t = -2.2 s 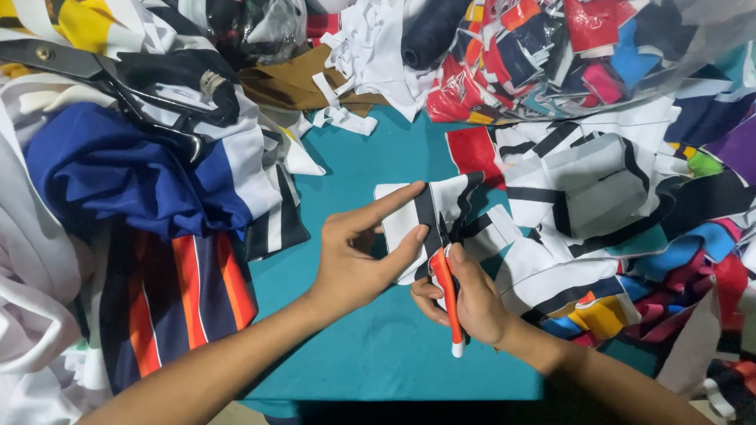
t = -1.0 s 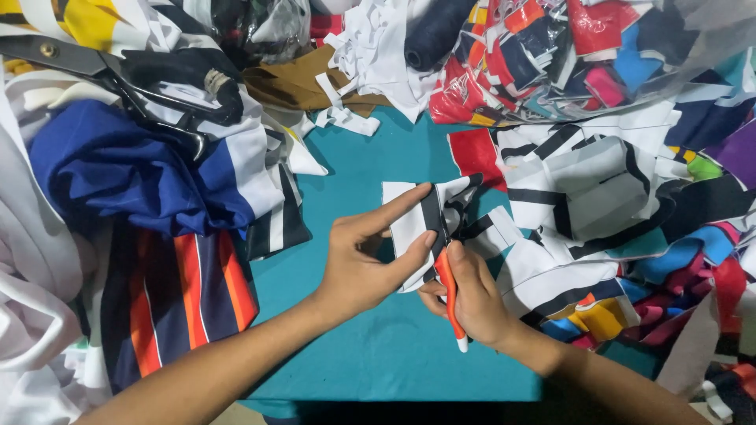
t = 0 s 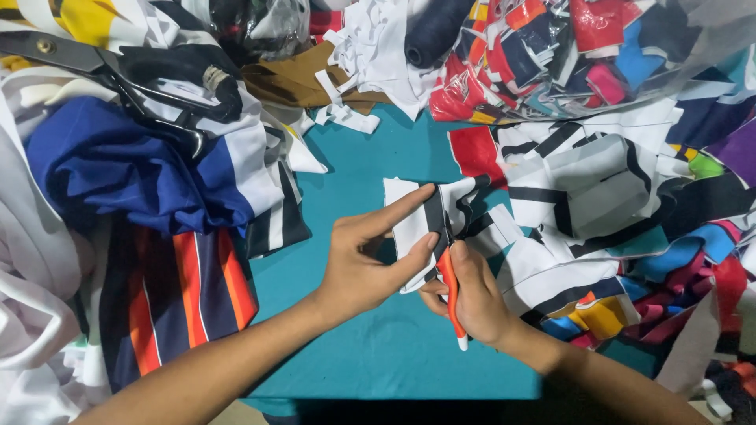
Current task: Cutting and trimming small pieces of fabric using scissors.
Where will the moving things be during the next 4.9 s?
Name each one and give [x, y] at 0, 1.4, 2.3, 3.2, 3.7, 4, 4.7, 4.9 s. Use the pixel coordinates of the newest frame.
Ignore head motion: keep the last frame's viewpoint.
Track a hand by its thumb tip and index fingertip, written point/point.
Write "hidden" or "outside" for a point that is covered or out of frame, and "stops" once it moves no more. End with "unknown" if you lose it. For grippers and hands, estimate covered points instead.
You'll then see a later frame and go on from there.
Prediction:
left hand: [431, 237]/[428, 188] [430, 237]/[426, 185] [431, 245]/[430, 197] [435, 249]/[435, 202] [435, 248]/[435, 199] stops
right hand: [461, 252]/[413, 256] [462, 253]/[410, 252] [465, 254]/[415, 259] [466, 253]/[421, 261] [465, 254]/[420, 260] [464, 252]/[421, 263] [465, 251]/[421, 264] [466, 249]/[428, 274]

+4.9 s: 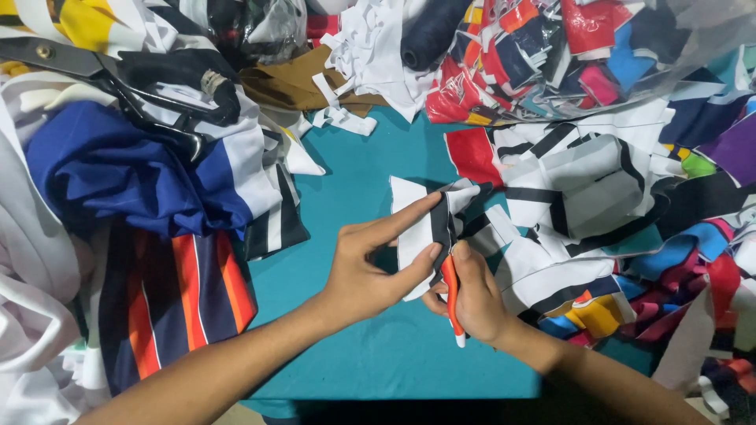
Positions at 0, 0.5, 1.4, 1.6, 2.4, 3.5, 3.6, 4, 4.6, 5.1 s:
orange-handled thread snips: [451, 276] [442, 272] stops
white fabric piece with black stripes: [439, 220] [426, 211] stops
left hand: [435, 246]/[435, 199] [426, 231]/[418, 180] [427, 220]/[415, 190] [431, 220]/[421, 190] [433, 226]/[425, 187] [437, 230]/[430, 191] [438, 229]/[430, 190] [423, 215]/[422, 192] [426, 232]/[413, 182] [418, 223]/[412, 193]
right hand: [463, 250]/[426, 275] [457, 243]/[435, 280] [441, 242]/[425, 272] stops

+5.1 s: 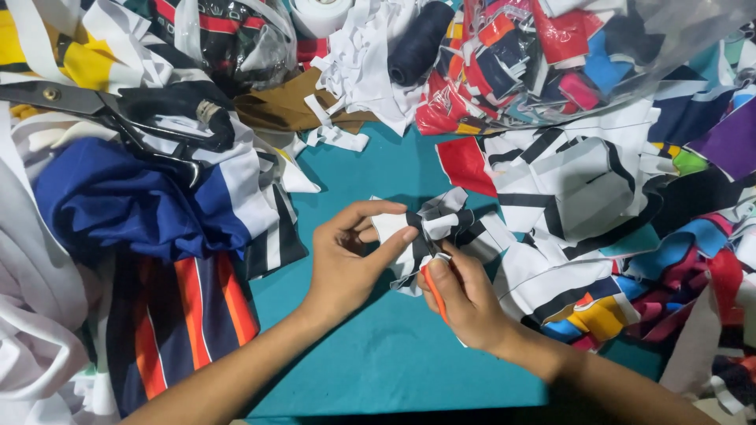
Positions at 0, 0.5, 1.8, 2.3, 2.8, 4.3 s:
left hand: [410, 234]/[401, 206] [413, 232]/[401, 203] [416, 240]/[397, 191] [417, 240]/[400, 194] [419, 243]/[400, 197] [426, 247]/[408, 202]

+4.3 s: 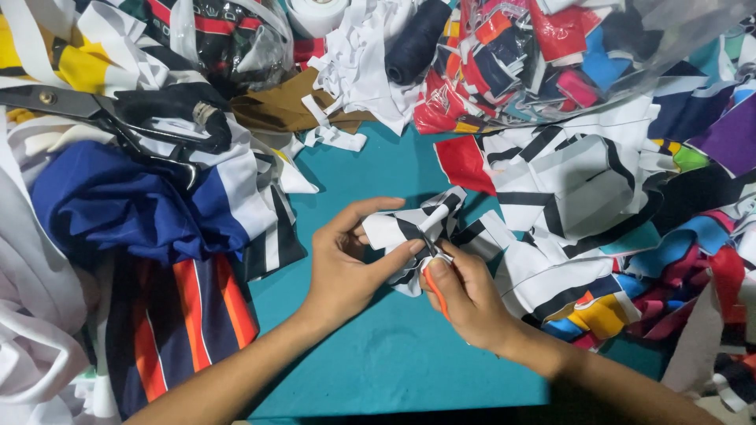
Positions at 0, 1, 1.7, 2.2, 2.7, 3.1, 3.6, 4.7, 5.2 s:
left hand: [424, 246]/[405, 202] [428, 244]/[415, 194] [409, 234]/[409, 196] [424, 241]/[413, 200] [420, 241]/[409, 203] [422, 244]/[415, 205] [422, 242]/[414, 203] [415, 239]/[411, 199] [412, 237]/[407, 197]

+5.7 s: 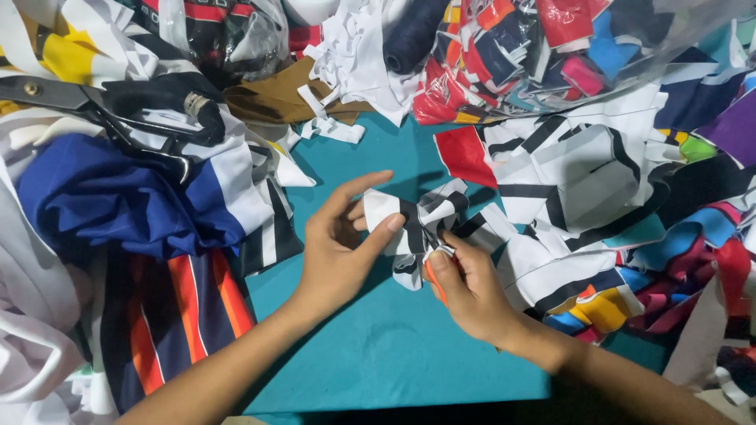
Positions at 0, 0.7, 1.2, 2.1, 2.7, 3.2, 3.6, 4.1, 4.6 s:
left hand: [400, 218]/[394, 174] [411, 241]/[395, 179] [412, 236]/[401, 179] [414, 229]/[390, 177] [412, 236]/[394, 189] [415, 237]/[398, 195] [415, 240]/[400, 200] [424, 236]/[406, 199] [424, 236]/[410, 202]

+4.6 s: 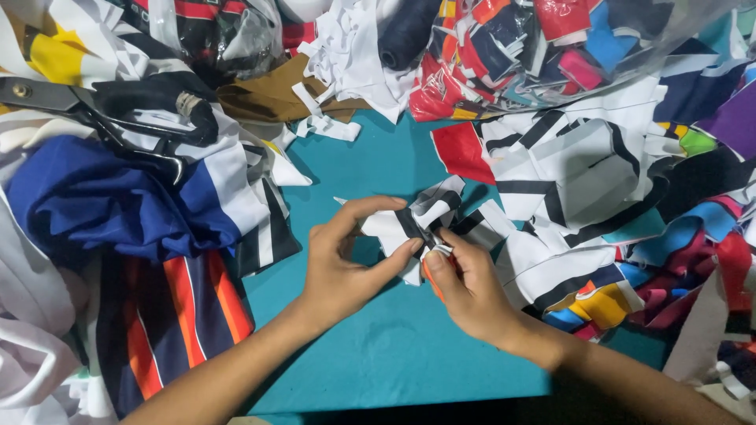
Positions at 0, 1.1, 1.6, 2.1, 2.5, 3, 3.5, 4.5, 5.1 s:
left hand: [420, 234]/[404, 199] [405, 226]/[397, 201] [415, 233]/[397, 207] [419, 229]/[399, 203] [416, 231]/[396, 205] [418, 234]/[398, 205] [419, 238]/[401, 204] [409, 236]/[385, 195] [406, 237]/[381, 192]

